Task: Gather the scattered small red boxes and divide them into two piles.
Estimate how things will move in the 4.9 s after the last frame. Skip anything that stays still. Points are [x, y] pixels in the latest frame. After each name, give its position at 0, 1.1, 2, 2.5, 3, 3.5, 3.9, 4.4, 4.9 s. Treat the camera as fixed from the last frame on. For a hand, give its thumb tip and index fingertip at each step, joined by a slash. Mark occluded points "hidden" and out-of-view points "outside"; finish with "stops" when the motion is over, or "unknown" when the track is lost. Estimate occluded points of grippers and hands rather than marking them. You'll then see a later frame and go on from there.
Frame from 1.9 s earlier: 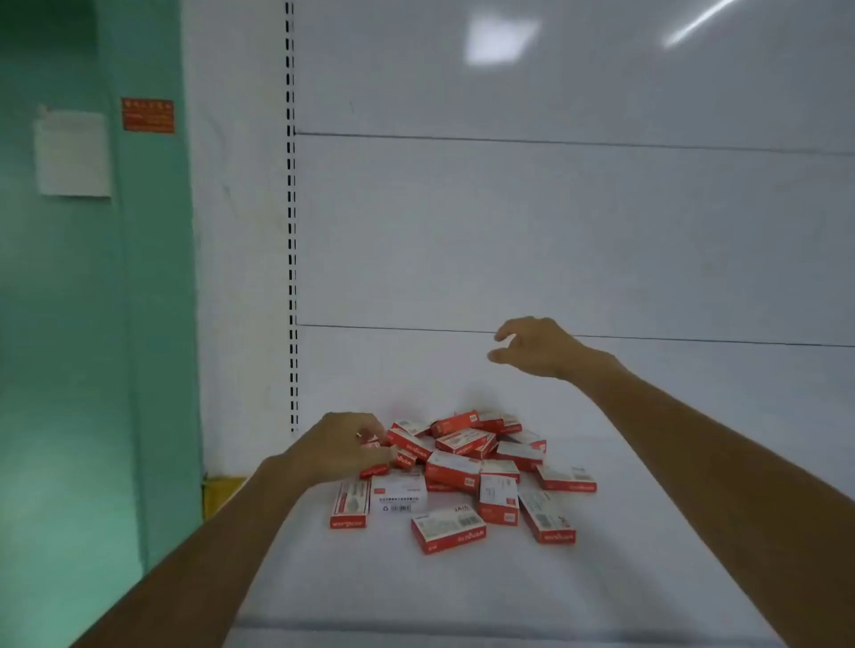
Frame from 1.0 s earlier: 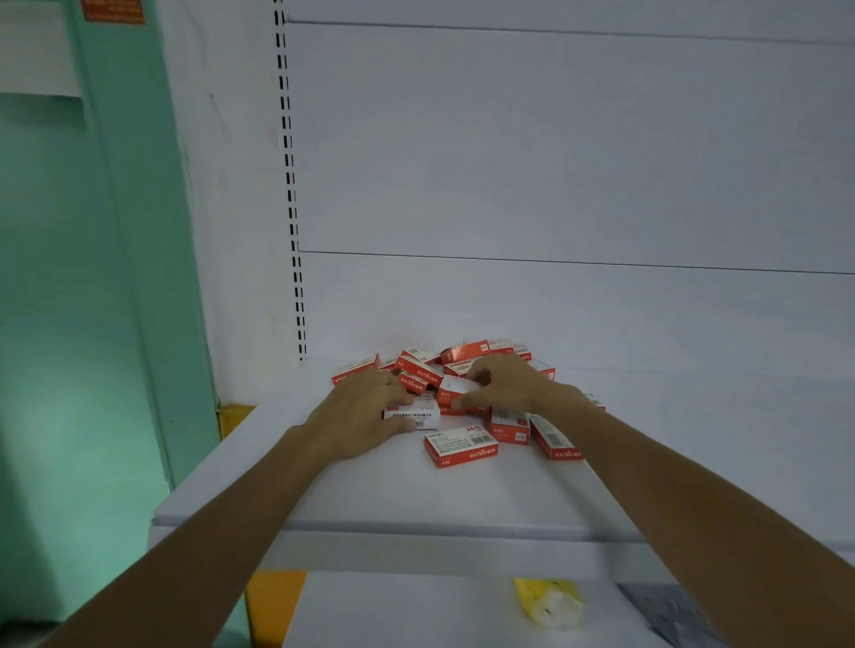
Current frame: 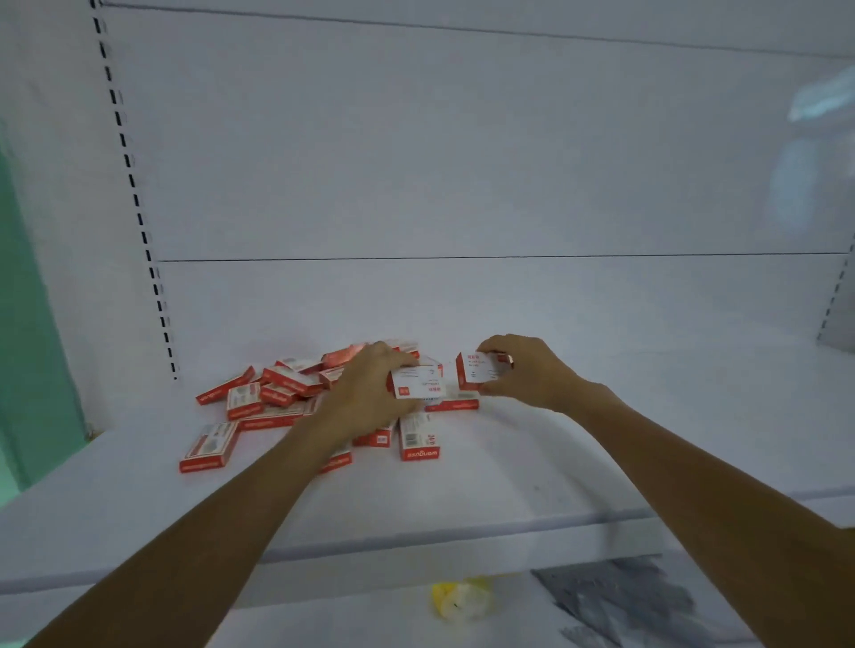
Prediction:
thick red and white box: [418, 382] [737, 347] [780, 360] stops
thick red and white box: [481, 370] [815, 342] [831, 355] stops
flat red and white box: [337, 458] [337, 458] [337, 458] [337, 458] [337, 458] [337, 458] [307, 447] [302, 452] [380, 416]
flat red and white box: [418, 436] [418, 436] [418, 436] [418, 436] [418, 436] [418, 436] [413, 436] [394, 446] [485, 423]
left hand: [428, 400]/[420, 354] [760, 357]/[735, 332] [799, 353]/[771, 334] [654, 389]/[627, 368] [441, 471]/[419, 442] [327, 438]/[302, 425] [326, 459]/[303, 436] [313, 464]/[293, 432] [397, 431]/[384, 399]
right hand: [475, 385]/[473, 349] [813, 355]/[806, 327] [831, 341]/[810, 318] [680, 334]/[655, 305] [510, 392]/[486, 361] [396, 403]/[406, 396] [389, 410]/[399, 410] [399, 459]/[386, 422] [493, 436]/[485, 390]

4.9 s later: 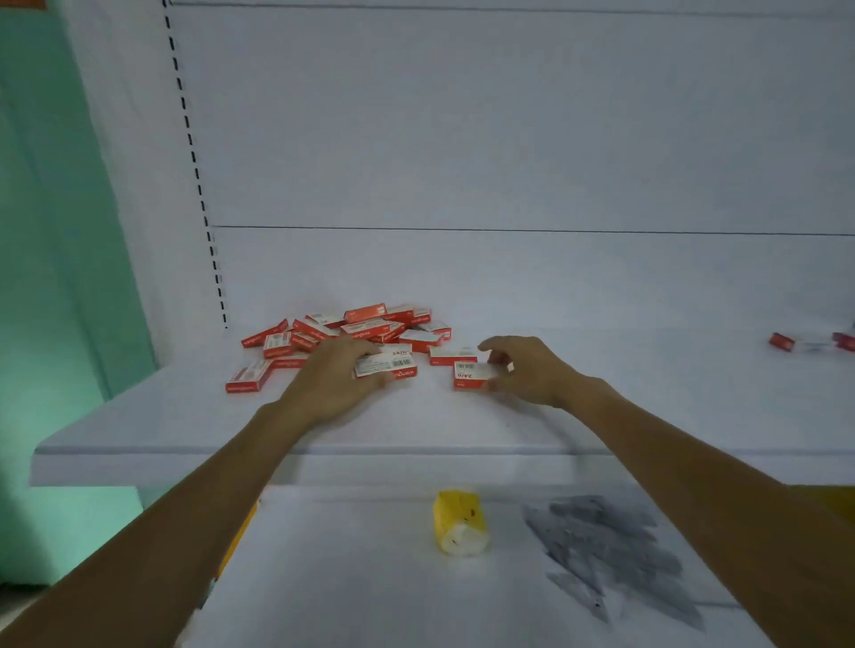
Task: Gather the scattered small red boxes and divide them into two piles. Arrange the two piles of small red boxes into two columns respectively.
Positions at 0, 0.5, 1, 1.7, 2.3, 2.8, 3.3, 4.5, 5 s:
flat red and white box: [386, 363] [609, 351] [653, 346] [643, 355] stops
flat red and white box: [477, 375] [725, 361] [758, 341] [724, 351] stops
flat red and white box: [248, 375] [248, 375] [248, 375] [248, 375] [248, 375] [257, 373] [251, 372] [518, 366] [654, 362]
flat red and white box: hidden hidden hidden hidden hidden [307, 340] [301, 339] [625, 358] [779, 349]
left hand: [393, 371]/[387, 346] [634, 359]/[618, 340] [688, 349]/[668, 333] [602, 340]/[585, 327] [307, 370]/[304, 352] [269, 369]/[253, 350] [246, 378]/[247, 351] [512, 380]/[523, 348] [675, 371]/[671, 346]
right hand: [478, 384]/[478, 347] [734, 375]/[734, 352] [766, 350]/[756, 330] [656, 319]/[640, 301] [389, 318]/[380, 293] [348, 323]/[348, 305] [294, 328]/[326, 330] [616, 361]/[640, 348] [760, 359]/[773, 351]

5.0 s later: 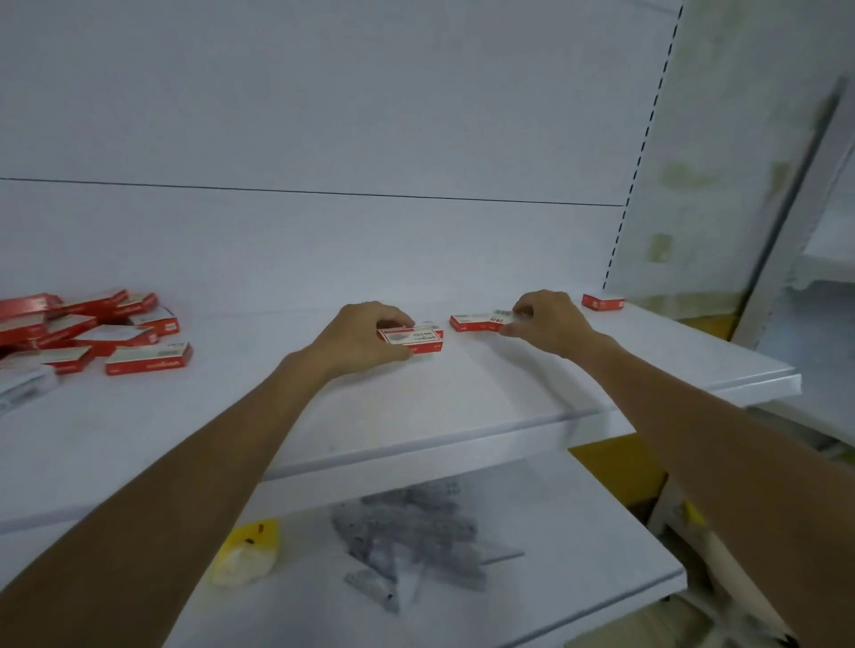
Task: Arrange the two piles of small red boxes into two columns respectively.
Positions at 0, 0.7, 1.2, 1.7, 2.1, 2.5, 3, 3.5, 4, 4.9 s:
flat red and white box: [412, 339] [443, 347] hidden hidden hidden hidden hidden hidden [429, 347] [429, 347]
flat red and white box: [506, 318] [490, 336] [498, 334] stops
flat red and white box: hidden hidden hidden hidden hidden outside outside outside outside [462, 339]
flat red and white box: hidden hidden hidden outside outside outside outside outside [140, 352] [529, 315]
left hand: [411, 351]/[414, 323] [442, 351]/[438, 331] [194, 388]/[185, 363] outside outside outside outside outside outside/[12, 348] [461, 353]/[453, 320]
right hand: [500, 328]/[515, 318] [488, 326]/[483, 308] [279, 330]/[269, 301] outside outside outside outside outside [143, 347]/[182, 330] [533, 314]/[527, 306]

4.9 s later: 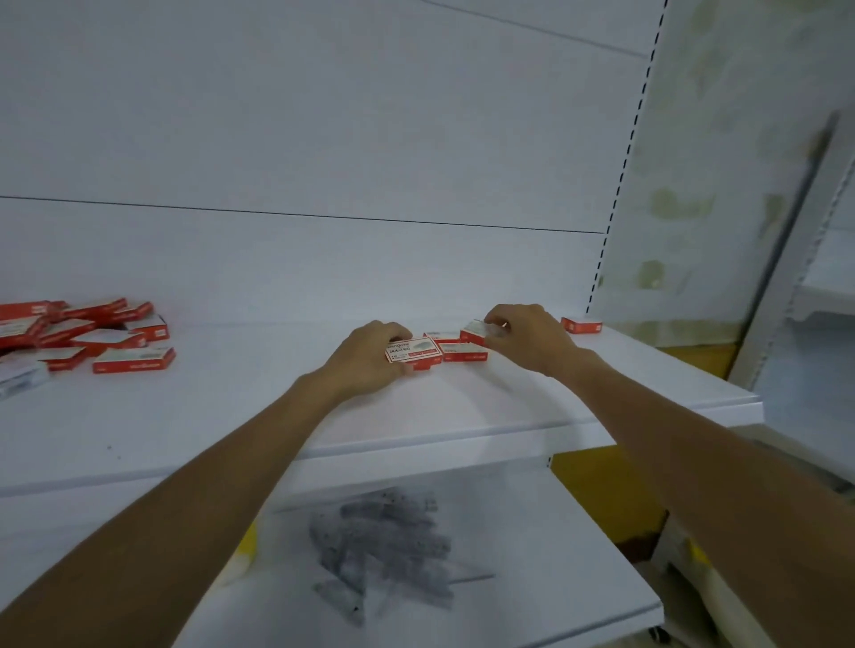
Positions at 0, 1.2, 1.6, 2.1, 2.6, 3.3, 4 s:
flat red and white box: [414, 353] hidden [419, 378] stops
flat red and white box: [481, 333] [469, 369] hidden hidden hidden hidden hidden
flat red and white box: hidden hidden hidden outside outside outside [251, 346]
flat red and white box: outside outside outside outside [19, 332] [48, 337] [391, 333]
left hand: [414, 367]/[411, 336] [185, 385]/[196, 366] outside outside outside outside [269, 355]/[270, 335]
right hand: [489, 332]/[487, 325] [256, 335]/[251, 310] outside outside outside [1, 341]/[37, 326] [367, 340]/[386, 331]

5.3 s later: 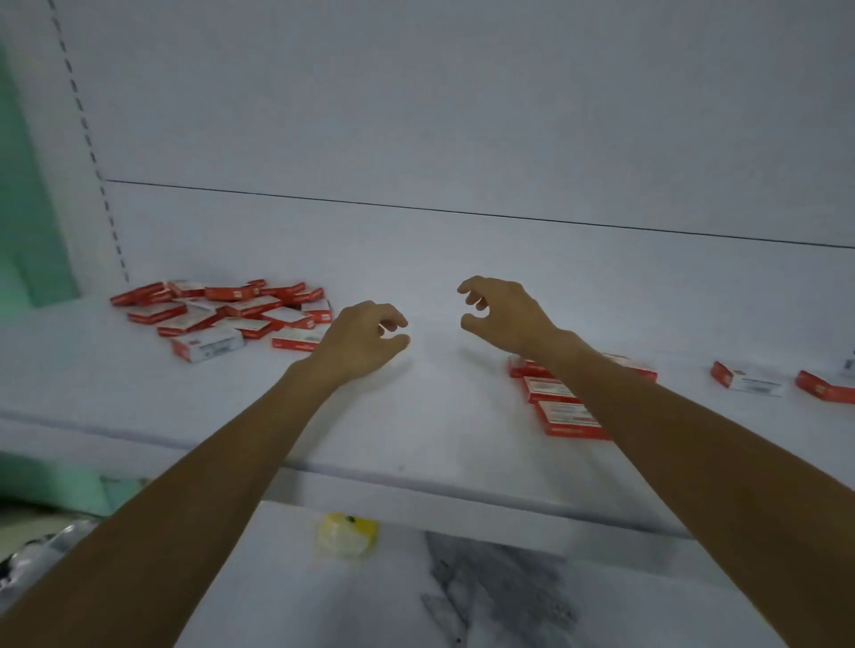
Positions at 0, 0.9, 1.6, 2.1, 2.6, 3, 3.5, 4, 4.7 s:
flat red and white box: [156, 311] [156, 311] [161, 306] [138, 317] [103, 324] [199, 351] [426, 387] [569, 382] [555, 388]
flat red and white box: [188, 322] [188, 322] [188, 322] [176, 328] [157, 304] [279, 348] [514, 398] [653, 376] hidden
left hand: [408, 335]/[407, 325] outside/[21, 326] [160, 310]/[157, 301] [119, 326]/[138, 305] [84, 333]/[111, 305] [183, 361]/[213, 330] [415, 399]/[438, 373] [571, 388]/[574, 363] [454, 367]/[458, 353]
right hand: [462, 316]/[458, 291] [105, 318]/[124, 292] [171, 304]/[213, 306] [147, 328]/[192, 304] [154, 312]/[180, 291] [270, 355]/[299, 335] [512, 411]/[533, 398] [657, 384]/[657, 361] [523, 326]/[516, 313]

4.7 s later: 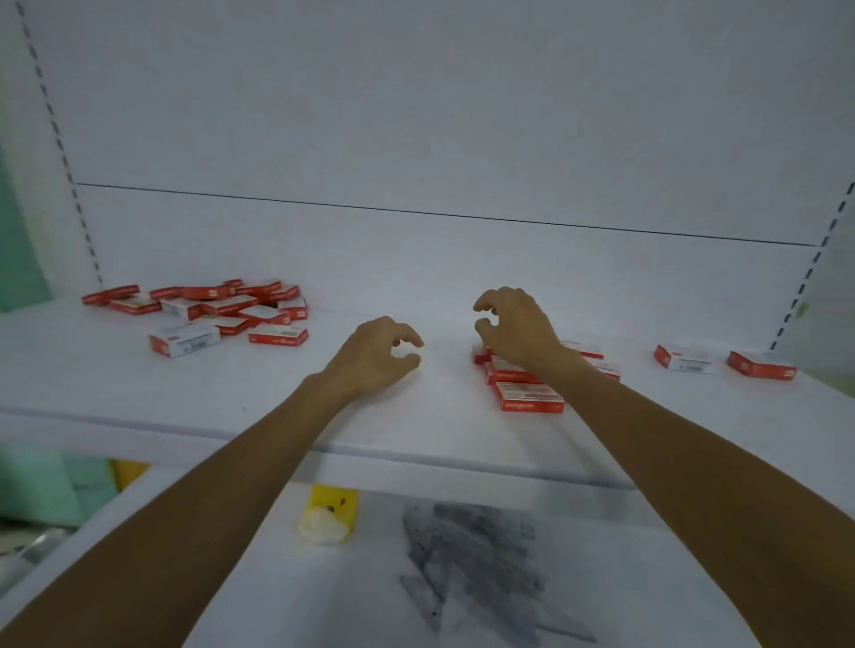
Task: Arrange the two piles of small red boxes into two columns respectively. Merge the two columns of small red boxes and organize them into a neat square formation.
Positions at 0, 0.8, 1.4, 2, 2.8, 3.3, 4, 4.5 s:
thick red and white box: [184, 339] [184, 339] [184, 339] [186, 335] [339, 397] [718, 452] [803, 396] [756, 390]
thick red and white box: hidden hidden [247, 313] [241, 304] [429, 395] outside outside [823, 387]
left hand: [420, 353]/[424, 342] [56, 334]/[75, 319] [181, 318]/[186, 305] [188, 344]/[194, 317] [343, 419]/[361, 376] [733, 476]/[722, 422] [807, 414]/[792, 384] [750, 403]/[736, 373]
right hand: [482, 316]/[477, 304] [153, 302]/[162, 289] [242, 304]/[249, 292] [231, 312]/[247, 291] [421, 397]/[454, 366] [831, 470]/outside outside [810, 394]/[777, 374]

